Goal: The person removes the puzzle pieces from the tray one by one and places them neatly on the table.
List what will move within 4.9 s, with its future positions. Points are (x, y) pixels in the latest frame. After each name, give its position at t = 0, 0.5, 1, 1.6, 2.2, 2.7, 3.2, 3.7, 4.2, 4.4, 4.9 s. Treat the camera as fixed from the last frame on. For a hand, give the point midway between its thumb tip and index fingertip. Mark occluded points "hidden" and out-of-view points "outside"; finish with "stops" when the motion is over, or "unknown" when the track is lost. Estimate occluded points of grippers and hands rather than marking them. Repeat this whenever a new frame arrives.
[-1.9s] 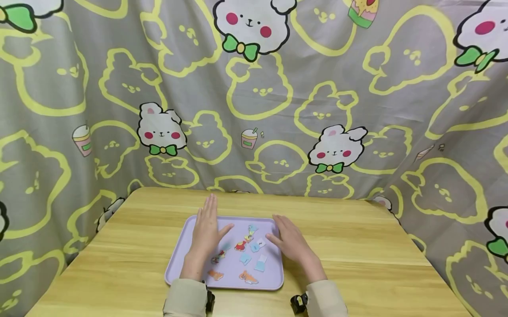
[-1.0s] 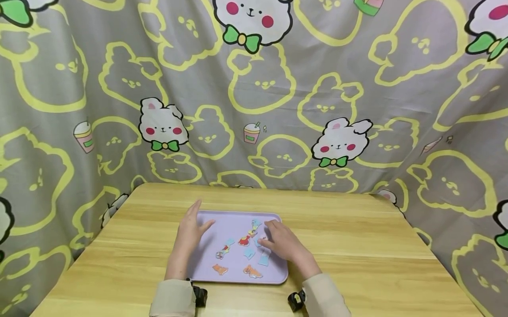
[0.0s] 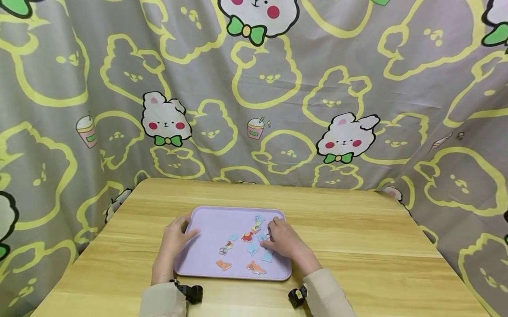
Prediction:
blue and white puzzle piece with purple mark: (265, 238) (265, 238) (265, 238) (262, 235) (258, 230) (259, 229) (261, 229) (273, 228) (282, 230) (286, 229) (293, 230)
right hand: (266, 239) (265, 239) (264, 239) (263, 239) (257, 232) (258, 231) (261, 232) (272, 232) (282, 232) (285, 232) (293, 232)

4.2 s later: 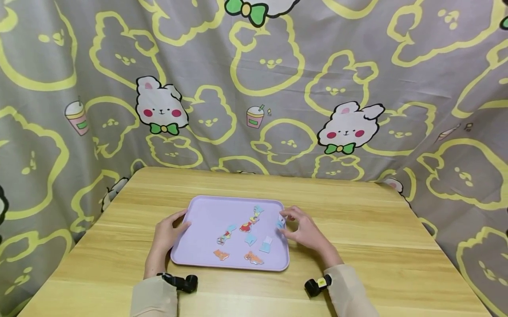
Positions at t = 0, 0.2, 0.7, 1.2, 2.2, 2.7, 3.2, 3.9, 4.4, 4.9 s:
blue and white puzzle piece with purple mark: (281, 223) (285, 222) (292, 223) (297, 225) stops
right hand: (281, 224) (284, 224) (292, 224) (297, 226) (296, 228) (294, 227) (284, 229) (266, 245) stops

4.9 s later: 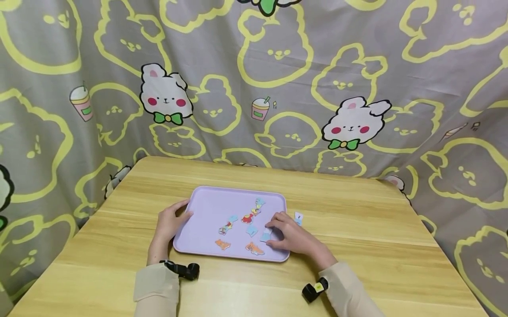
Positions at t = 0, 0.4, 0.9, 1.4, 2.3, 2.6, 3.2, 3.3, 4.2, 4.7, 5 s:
blue and white rectangular puzzle piece: (266, 234) (263, 230) (261, 225) (265, 224) (282, 222) (289, 222) (299, 221) (302, 222) (312, 223) stops
right hand: (266, 238) (263, 233) (261, 228) (265, 227) (282, 224) (289, 223) (300, 223) (303, 223) (312, 223) stops

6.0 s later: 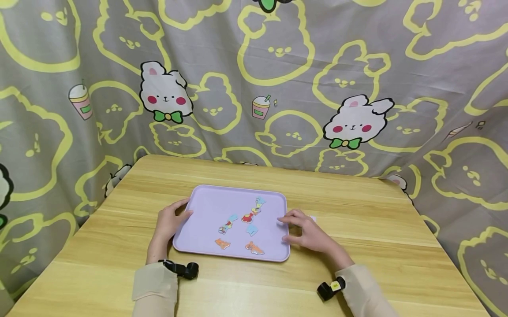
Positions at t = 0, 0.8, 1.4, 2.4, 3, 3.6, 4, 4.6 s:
orange puzzle piece with white edge: (256, 248) (256, 248) (254, 248) (254, 236) (263, 229) (280, 224) (293, 222) (309, 219)
right hand: (280, 232) (256, 249) (253, 252) (253, 238) (263, 232) (281, 226) (294, 224) (311, 221)

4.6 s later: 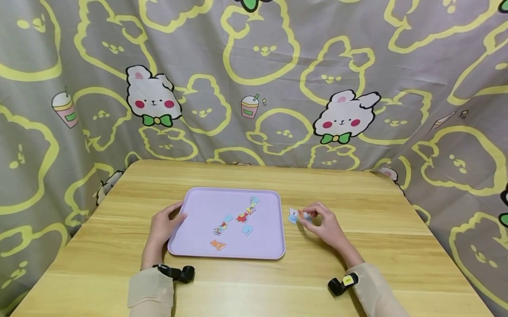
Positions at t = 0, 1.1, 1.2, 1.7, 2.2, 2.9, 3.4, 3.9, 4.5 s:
orange puzzle piece with white edge: (302, 216) (319, 216) stops
right hand: (304, 218) (321, 219) (321, 219) (320, 219) (320, 219) (301, 212) (278, 207) (261, 206) (253, 207)

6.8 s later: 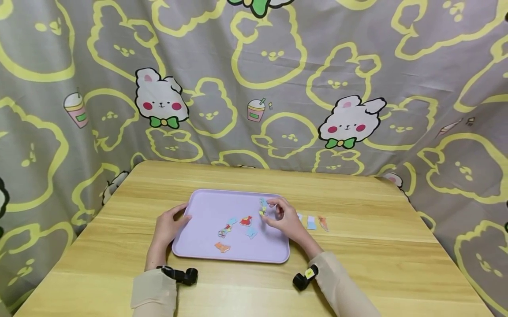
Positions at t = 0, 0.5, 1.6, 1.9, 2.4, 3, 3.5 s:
long blue and yellow puzzle piece: (263, 208) (274, 208) (309, 213) (318, 215) (330, 219) (335, 223) (335, 224)
right hand: (265, 211) (276, 213) (314, 217) (321, 219) (334, 224) (340, 227) (339, 229)

